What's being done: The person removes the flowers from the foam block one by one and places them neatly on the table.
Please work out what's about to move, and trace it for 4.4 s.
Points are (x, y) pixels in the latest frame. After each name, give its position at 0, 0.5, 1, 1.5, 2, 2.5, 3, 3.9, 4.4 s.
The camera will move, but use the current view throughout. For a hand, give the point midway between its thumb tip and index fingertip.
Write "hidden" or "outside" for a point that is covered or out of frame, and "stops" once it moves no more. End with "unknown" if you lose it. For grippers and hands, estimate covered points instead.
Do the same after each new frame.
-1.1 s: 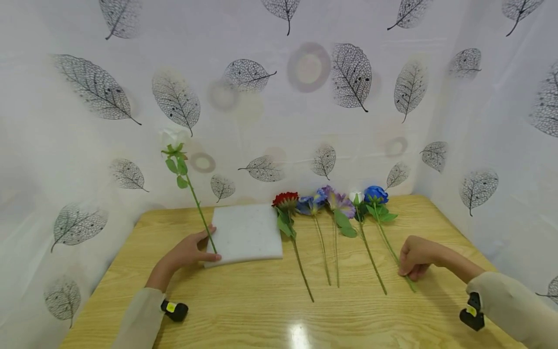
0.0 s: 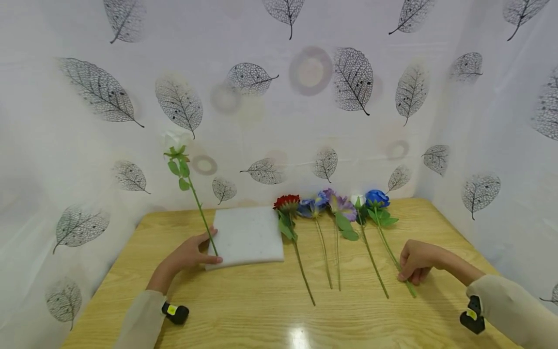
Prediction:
right hand: (402, 278) (400, 273) (372, 248) (307, 224) (247, 223) (221, 231) (213, 237) (209, 243) (209, 244)

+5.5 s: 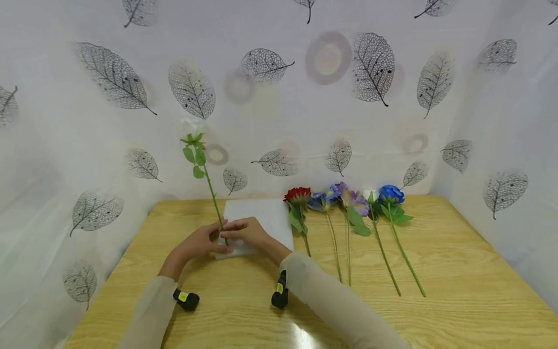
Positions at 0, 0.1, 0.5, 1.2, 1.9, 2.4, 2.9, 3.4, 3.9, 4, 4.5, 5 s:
large white rose with light green leaves: (208, 179) (209, 179) (207, 179) (208, 180) (209, 179) (210, 178) (212, 177) (214, 177) (216, 176) (215, 174) (216, 172) (226, 173)
right hand: (220, 233) (220, 233) (220, 233) (220, 233) (221, 232) (221, 231) (221, 230) (222, 230) (222, 229) (222, 229) (227, 226) (240, 226)

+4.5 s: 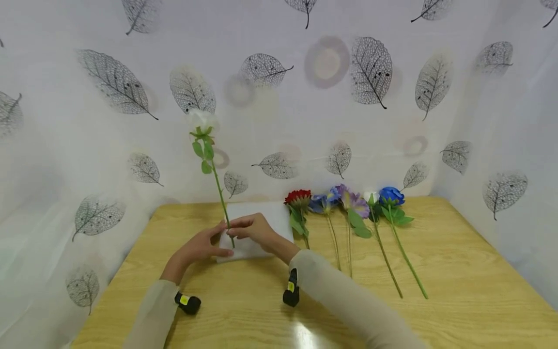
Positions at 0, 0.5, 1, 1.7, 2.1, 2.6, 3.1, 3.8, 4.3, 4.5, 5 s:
large white rose with light green leaves: (216, 175) (226, 176) (240, 181) (267, 190) (283, 196) (316, 195) (348, 199) (386, 202) (408, 208) (416, 211) (428, 215)
right hand: (228, 229) (240, 229) (255, 234) (285, 238) (305, 242) (333, 250) (362, 250) (406, 254) (427, 261) (435, 261) (447, 262)

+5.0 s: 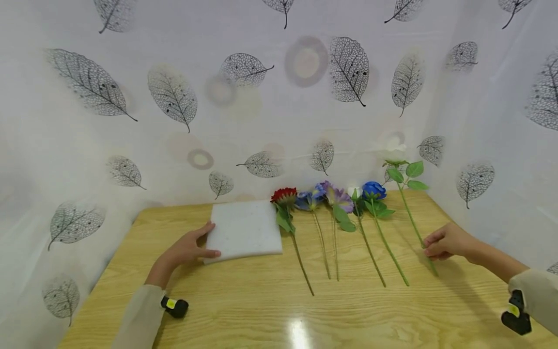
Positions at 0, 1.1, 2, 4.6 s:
large white rose with light green leaves: (407, 207) (412, 216) (411, 223) (407, 231)
right hand: (425, 251) (437, 262) (438, 266) (437, 268)

